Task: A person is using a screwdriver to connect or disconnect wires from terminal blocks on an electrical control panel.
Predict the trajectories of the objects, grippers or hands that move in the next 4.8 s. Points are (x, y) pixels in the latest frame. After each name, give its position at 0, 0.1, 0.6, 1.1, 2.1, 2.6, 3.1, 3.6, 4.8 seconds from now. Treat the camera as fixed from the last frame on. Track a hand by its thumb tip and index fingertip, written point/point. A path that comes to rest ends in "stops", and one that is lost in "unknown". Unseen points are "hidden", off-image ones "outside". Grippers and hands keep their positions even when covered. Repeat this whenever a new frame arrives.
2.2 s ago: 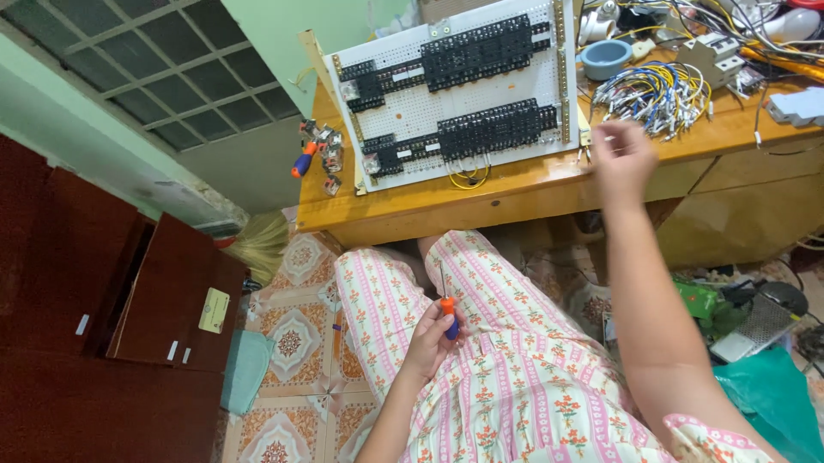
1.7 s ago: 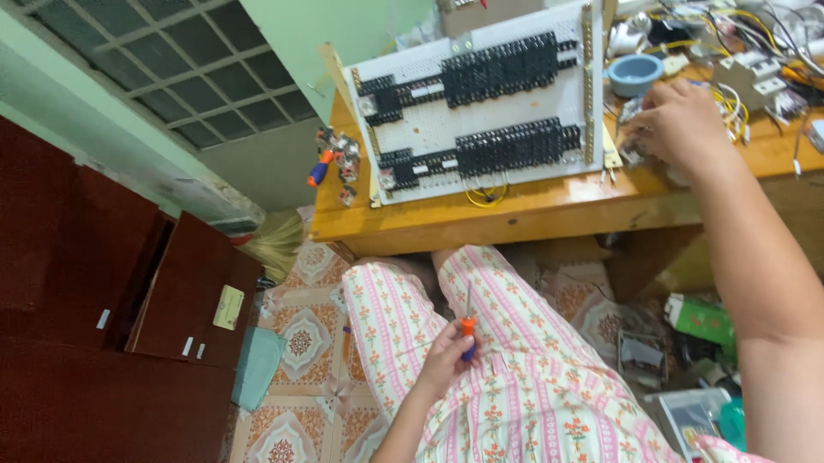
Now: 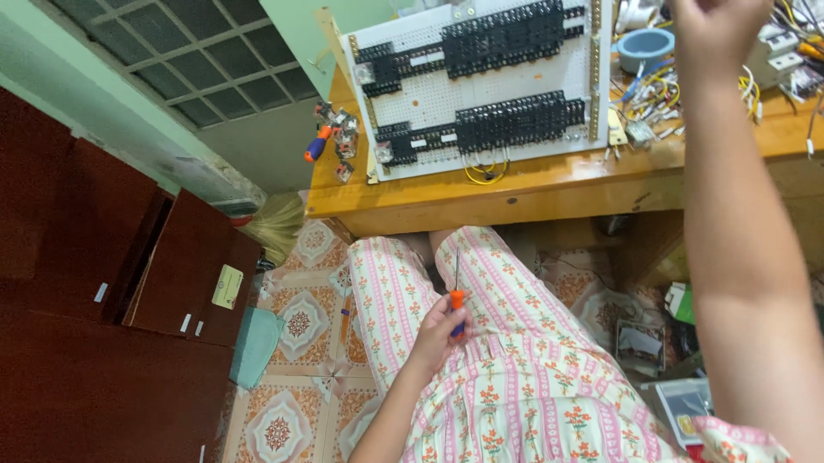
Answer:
orange and blue screwdriver: (457, 302) (451, 307) (452, 289) (459, 252) (457, 157) (473, 156) (485, 162) (486, 154) (492, 166)
short black wire: hidden hidden (492, 282) (510, 231) (504, 169) (502, 169) (502, 169) (502, 170) hidden
left hand: (462, 311)/(464, 293) (463, 312)/(466, 297) (473, 293)/(472, 275) (491, 258)/(480, 245) (459, 161)/(452, 146) (477, 161)/(476, 147) (487, 166)/(491, 149) (488, 169)/(488, 135) (494, 175)/(493, 137)
right hand: outside/(669, 14) (637, 40)/(638, 58) (481, 261)/(481, 256) (505, 244)/(519, 205) (496, 159)/(497, 159) (494, 156)/(498, 159) (493, 155)/(498, 158) (491, 156)/(497, 160) (490, 161)/(493, 160)

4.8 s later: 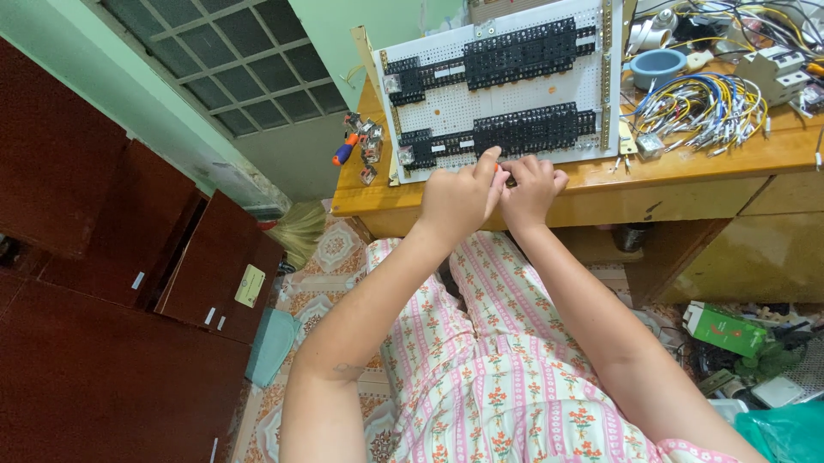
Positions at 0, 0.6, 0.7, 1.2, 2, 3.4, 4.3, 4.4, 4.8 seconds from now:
left hand: (499, 177)/(497, 140) (490, 164)/(490, 128) (490, 163)/(491, 126) (498, 169)/(492, 135) (497, 168)/(494, 124) (508, 154)/(503, 125) (499, 154)/(503, 118) (498, 151)/(503, 118) (496, 156)/(496, 124)

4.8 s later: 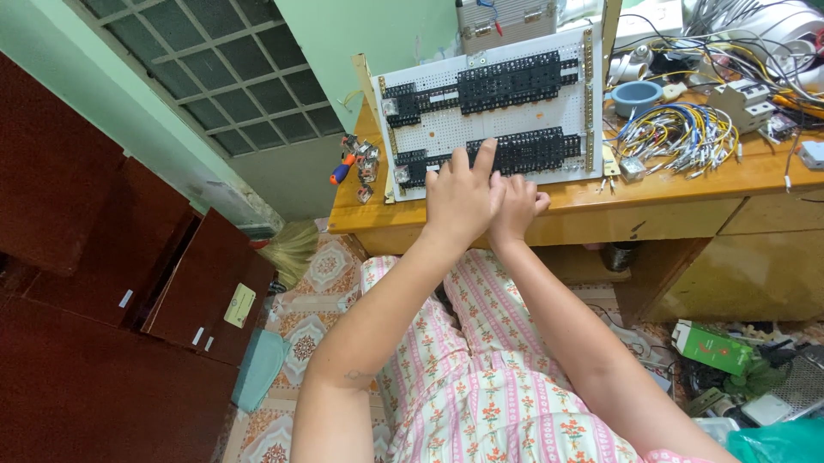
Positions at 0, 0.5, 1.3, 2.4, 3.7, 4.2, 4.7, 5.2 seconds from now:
left hand: (492, 175)/(492, 144) (491, 176)/(499, 136) (495, 184)/(499, 148) (502, 186)/(495, 169) (530, 184)/(520, 158) (529, 188)/(526, 155) stops
right hand: (492, 179)/(494, 190) (493, 180)/(497, 187) (501, 192)/(503, 188) (518, 189)/(522, 183) (531, 184)/(524, 186) stops

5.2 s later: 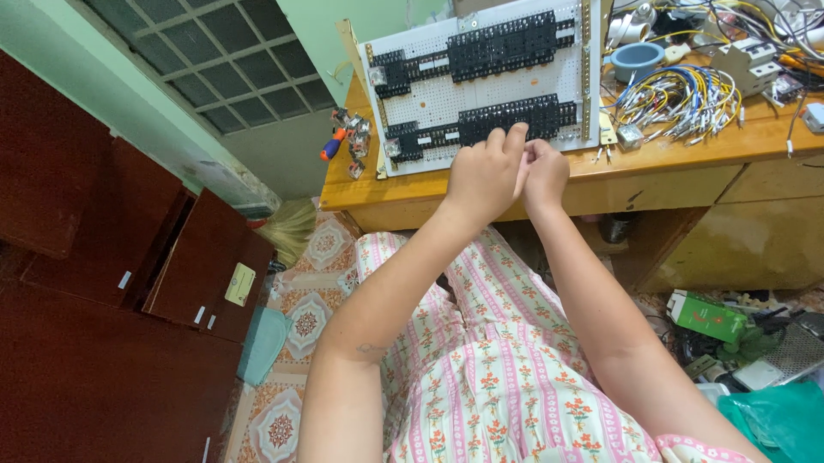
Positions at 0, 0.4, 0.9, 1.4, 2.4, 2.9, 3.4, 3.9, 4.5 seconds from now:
left hand: (524, 156)/(520, 120) (518, 143)/(507, 119) (500, 147)/(494, 126) (501, 146)/(495, 128) (531, 160)/(538, 127) (528, 158)/(541, 114) (530, 155)/(542, 114) (531, 148)/(549, 112) (533, 143)/(560, 112)

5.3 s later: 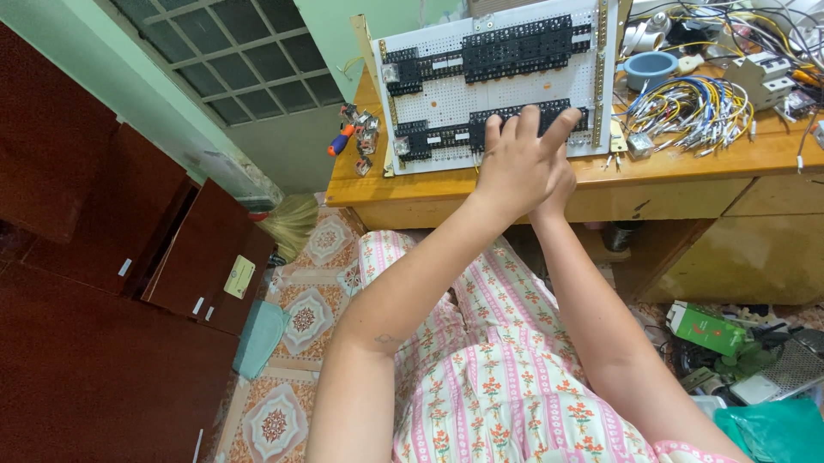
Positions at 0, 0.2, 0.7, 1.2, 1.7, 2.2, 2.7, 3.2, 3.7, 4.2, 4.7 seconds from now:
orange and blue screwdriver: hidden hidden hidden hidden (428, 228) (456, 290) (456, 291) (460, 291) (462, 288) (452, 249) (472, 154)
short yellow wire: hidden hidden hidden hidden hidden hidden hidden (683, 33) (594, 105) (532, 168) (525, 167)
left hand: (551, 145)/(573, 109) (538, 139)/(561, 109) (541, 141)/(571, 117) (535, 140)/(572, 119) (438, 248)/(435, 225) (464, 299)/(469, 297) (465, 301)/(470, 295) (468, 302)/(475, 294) (470, 297)/(475, 291) (457, 260)/(448, 248) (471, 164)/(466, 153)
right hand: (530, 156)/(534, 155) (528, 157)/(532, 156) (524, 158)/(527, 157) (522, 156)/(525, 158) (521, 162)/(525, 162) (603, 148)/(603, 140) (673, 116)/(669, 105) (690, 39)/(700, 28) (593, 110)/(599, 98) (519, 157)/(522, 159) (513, 156)/(515, 160)

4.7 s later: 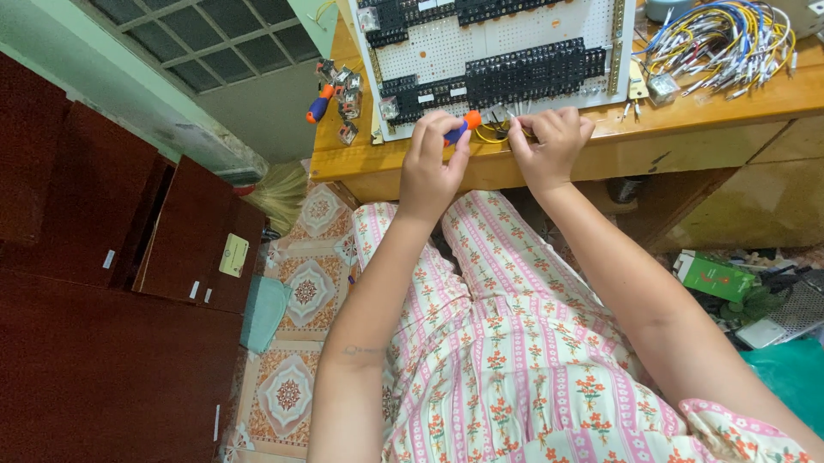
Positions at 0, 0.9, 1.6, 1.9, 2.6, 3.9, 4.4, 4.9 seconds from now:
orange and blue screwdriver: (469, 122) hidden hidden hidden (472, 198) (465, 246) (452, 246) (459, 255)
short yellow wire: (527, 130) (521, 136) (529, 141) (525, 152) (515, 179) (502, 224) (496, 225) (512, 240)
left hand: (467, 133)/(462, 121) (504, 113)/(496, 89) (511, 117)/(505, 82) (514, 119)/(510, 76) (496, 187)/(501, 173) (493, 226)/(497, 225) (476, 222)/(483, 223) (493, 234)/(494, 236)
right hand: (513, 117)/(516, 122) (508, 127)/(512, 127) (527, 145)/(529, 143) (523, 159)/(526, 156) (518, 181)/(520, 179) (510, 222)/(510, 200) (527, 219)/(517, 184) (548, 209)/(545, 178)

